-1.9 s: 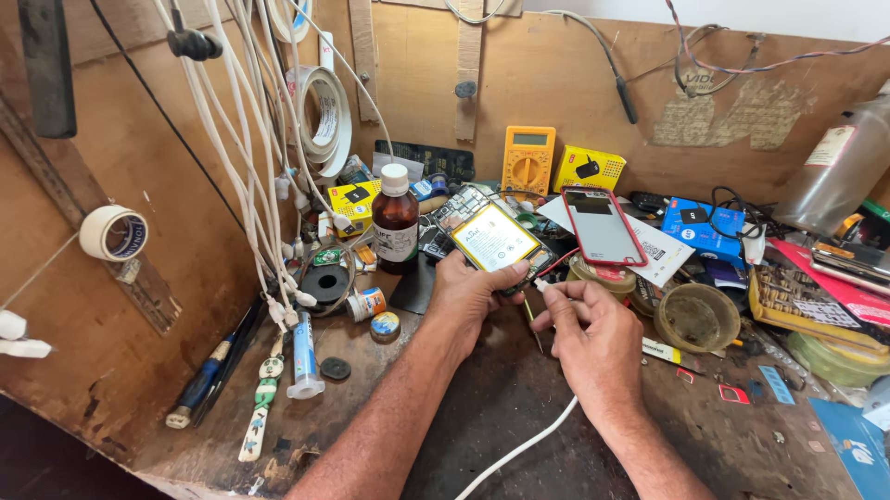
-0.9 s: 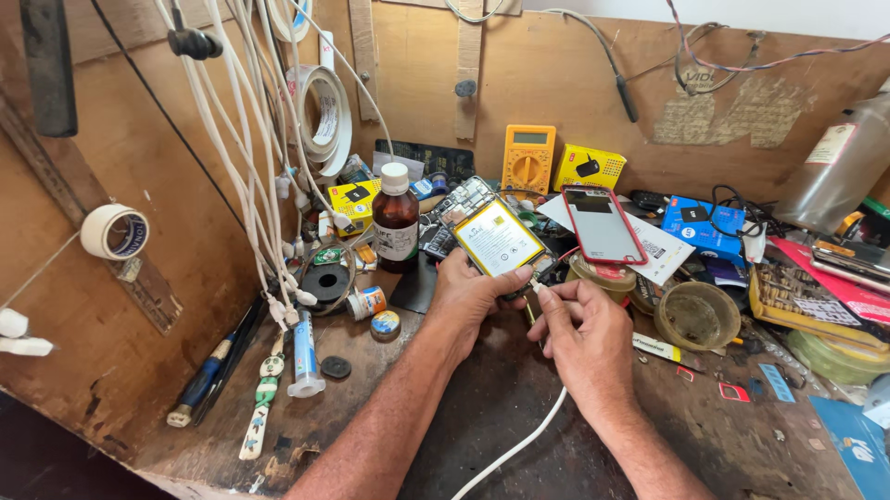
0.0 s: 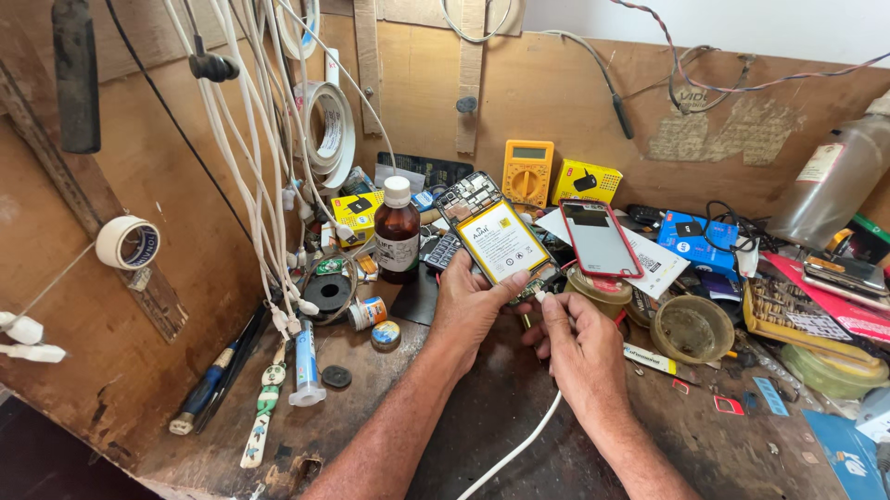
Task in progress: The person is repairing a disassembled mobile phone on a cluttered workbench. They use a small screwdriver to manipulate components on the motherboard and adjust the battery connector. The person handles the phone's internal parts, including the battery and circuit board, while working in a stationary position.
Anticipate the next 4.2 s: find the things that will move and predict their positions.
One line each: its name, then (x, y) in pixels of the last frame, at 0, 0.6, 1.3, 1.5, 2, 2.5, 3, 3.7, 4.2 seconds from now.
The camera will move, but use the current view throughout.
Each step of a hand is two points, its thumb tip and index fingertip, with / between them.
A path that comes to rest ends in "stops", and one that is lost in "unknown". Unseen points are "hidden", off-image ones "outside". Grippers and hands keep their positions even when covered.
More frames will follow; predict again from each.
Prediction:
white charging cable: (544, 422) (547, 421) (557, 403) (558, 401) (552, 374) (493, 358) stops
left hand: (524, 274)/(503, 252) (527, 285)/(502, 256) (522, 291)/(500, 261) (523, 292)/(502, 261) (520, 293)/(497, 263) (520, 300)/(495, 263) (523, 304)/(495, 266) stops
right hand: (547, 299)/(534, 313) (536, 303)/(530, 316) (532, 307)/(530, 323) (533, 308)/(531, 325) (548, 302)/(551, 311) (516, 213)/(510, 208) (522, 208)/(515, 214) (534, 205)/(523, 212) (516, 215)/(527, 214)

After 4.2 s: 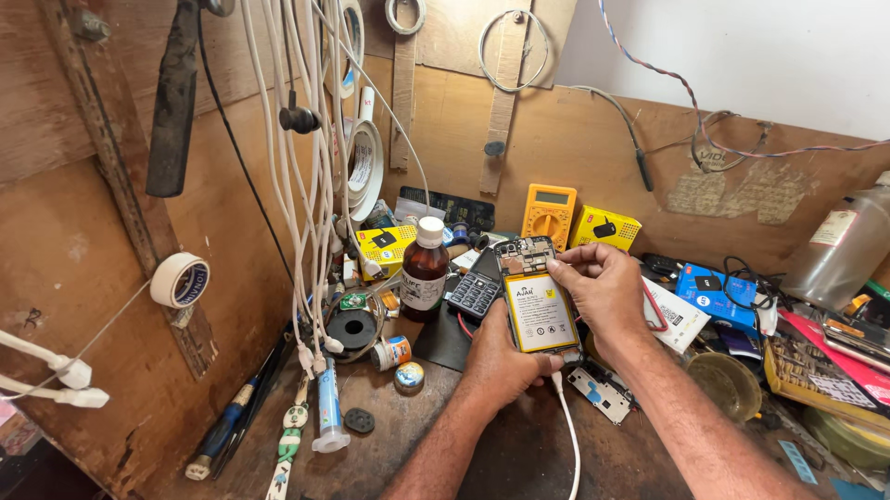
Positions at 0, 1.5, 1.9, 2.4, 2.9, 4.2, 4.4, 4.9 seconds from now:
left hand: (558, 361)/(531, 310) (559, 368)/(539, 323) (559, 369)/(539, 324) (557, 368)/(540, 321) (558, 368)/(542, 320) (556, 340)/(539, 308) (560, 342)/(541, 309) (565, 353)/(549, 313)
right hand: (550, 265)/(560, 264) (560, 271)/(575, 256) (560, 280)/(573, 257) (561, 275)/(577, 252) (562, 274)/(580, 251) (665, 301)/(633, 311) (632, 306)/(602, 322) (578, 333)/(567, 346)

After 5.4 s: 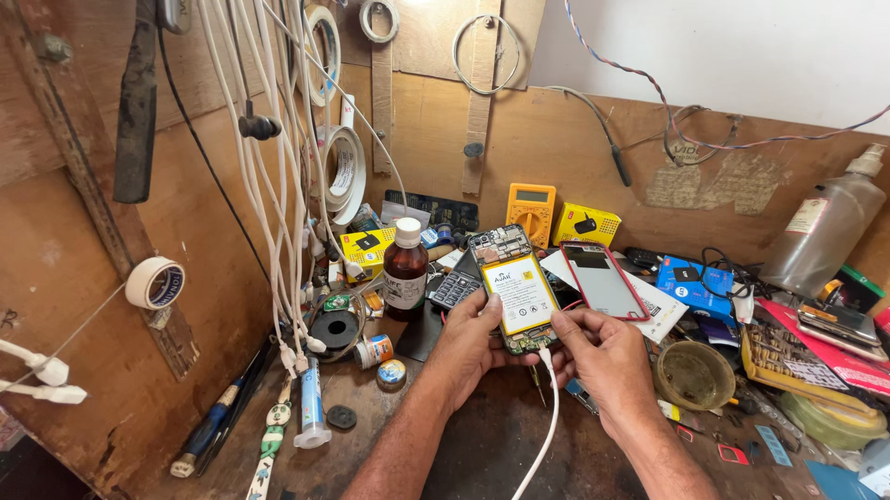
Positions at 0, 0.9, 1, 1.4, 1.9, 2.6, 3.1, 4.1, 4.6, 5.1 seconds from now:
opened smartphone with yellow-edged battery: (516, 289) (516, 289) (517, 289) (516, 285) (510, 286) (507, 287) (504, 270) (518, 287) stops
left hand: (497, 294)/(518, 294) (499, 297)/(513, 289) (500, 297)/(512, 288) (532, 335)/(512, 278) (524, 336)/(510, 279) (520, 337)/(505, 280) (510, 313)/(509, 279) (530, 335)/(515, 287) (514, 324)/(506, 295) (513, 323)/(506, 295)
right hand: (555, 317)/(545, 328) (553, 320)/(545, 332) (553, 320)/(546, 333) (550, 319)/(541, 328) (558, 313)/(536, 337) (551, 317)/(532, 339) (673, 288)/(636, 290) (546, 317)/(538, 333) (542, 322)/(535, 337) (541, 323)/(535, 336)

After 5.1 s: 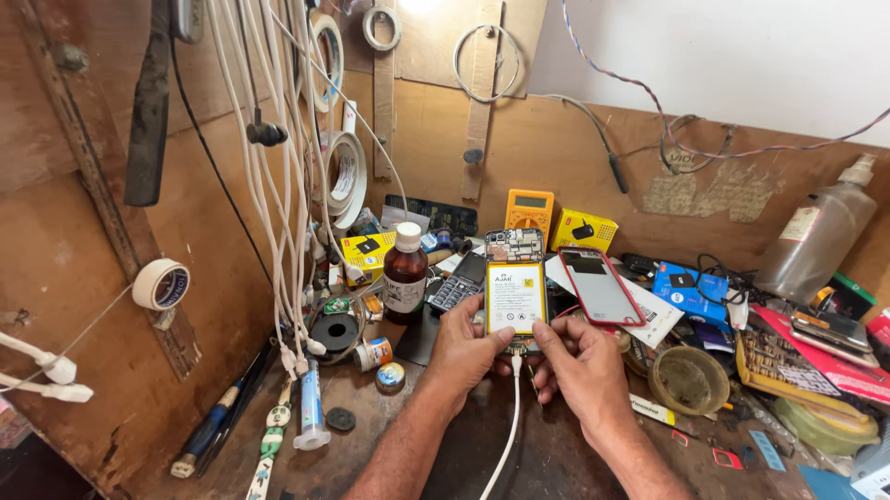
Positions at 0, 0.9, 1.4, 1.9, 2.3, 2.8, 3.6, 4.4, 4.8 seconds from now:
opened smartphone with yellow-edged battery: (515, 293) (531, 304) (532, 306) (533, 308) (532, 308) (531, 304) (527, 304) (528, 304) (518, 300)
left hand: (511, 328)/(504, 300) (521, 342)/(513, 302) (521, 345)/(512, 303) (520, 345)/(511, 305) (519, 345)/(512, 306) (520, 342)/(511, 304) (517, 339)/(512, 309) stops
right hand: (538, 328)/(533, 341) (529, 251)/(538, 236) (520, 251)/(539, 242) (540, 241)/(540, 242) (533, 262)/(538, 238) (568, 250)/(587, 227) (564, 349)/(579, 303) (567, 345)/(585, 295) (577, 313)/(590, 289)

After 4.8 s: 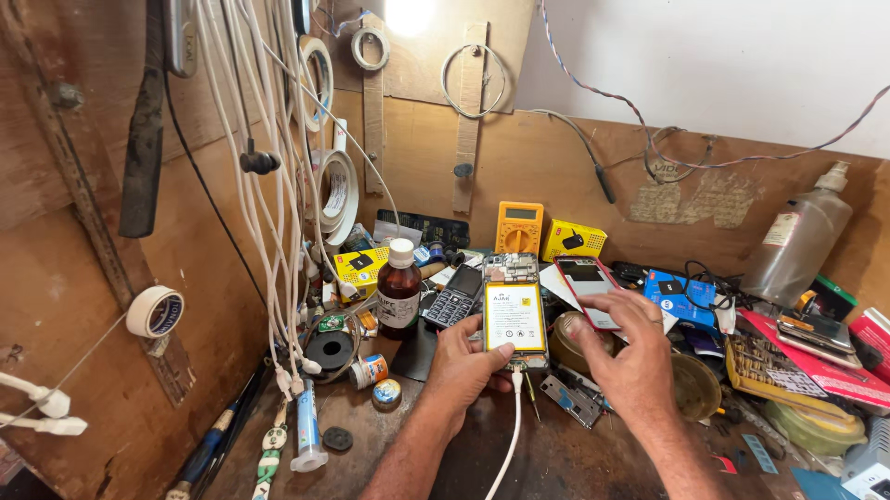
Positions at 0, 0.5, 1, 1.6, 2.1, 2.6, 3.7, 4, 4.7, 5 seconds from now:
opened smartphone with yellow-edged battery: (513, 312) (507, 307) (510, 312) (516, 317) (504, 304) (489, 300) (512, 323) (507, 351) (498, 384) (498, 384)
white charging cable: (516, 433) (516, 433) (516, 433) (516, 433) (516, 433) (511, 436) (529, 432) (524, 436) (511, 396) (499, 370)
left hand: (512, 347)/(508, 319) (510, 343)/(503, 316) (511, 349)/(505, 321) (516, 342)/(507, 328) (517, 354)/(499, 317) (511, 344)/(493, 318) (505, 367)/(493, 349) (498, 387)/(478, 369) (500, 395)/(469, 364) (505, 382)/(505, 343)
right hand: (572, 325)/(584, 301) (543, 329)/(547, 324) (540, 334)/(539, 339) (540, 339)/(539, 341) (540, 334)/(536, 337) (510, 368)/(503, 391) (573, 343)/(555, 359) (570, 342)/(552, 360) (544, 351)/(536, 363) (547, 348)/(530, 344)

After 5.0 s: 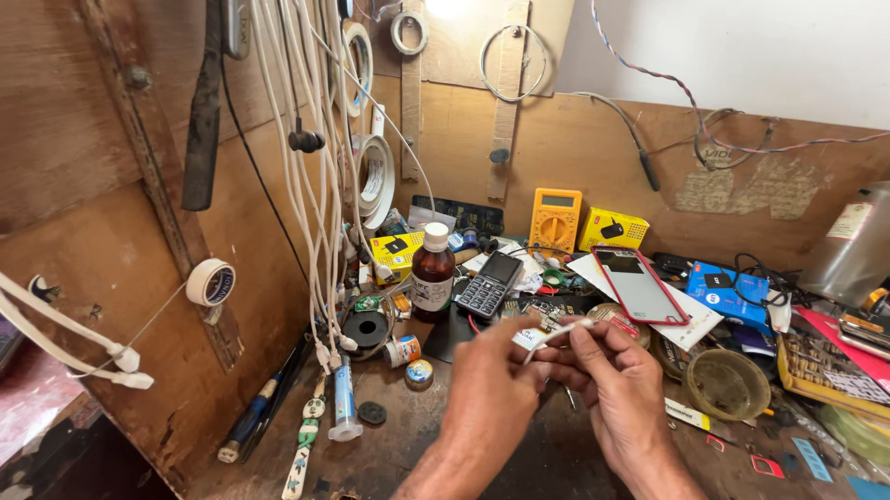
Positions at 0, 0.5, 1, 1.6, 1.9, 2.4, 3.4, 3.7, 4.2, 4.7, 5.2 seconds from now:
opened smartphone with yellow-edged battery: (530, 340) (530, 340) (530, 340) (530, 340) (530, 340) (530, 340) (530, 340) (564, 327) (530, 306) (529, 322) (546, 330)
white charging cable: (533, 353) (320, 302) (279, 326) (275, 427) (273, 475) (271, 468) (305, 391) stops
left hand: (538, 364)/(539, 326) (329, 285)/(325, 257) (282, 375)/(284, 334) (304, 334)/(309, 338) (328, 310)/(330, 318) (325, 348)/(334, 349) (564, 374)/(535, 316) (555, 369)/(535, 311) (549, 317)/(511, 282) (544, 323)/(494, 296) (557, 357)/(509, 286)
right hand: (582, 333)/(564, 329) (577, 332)/(564, 336) (572, 336)/(560, 337) (563, 347)/(551, 349) (559, 348)/(549, 353) (556, 347)/(546, 353) (666, 316)/(637, 326) (644, 320)/(622, 336) (635, 322)/(617, 336) (556, 368)/(578, 360) (600, 332)/(605, 329)

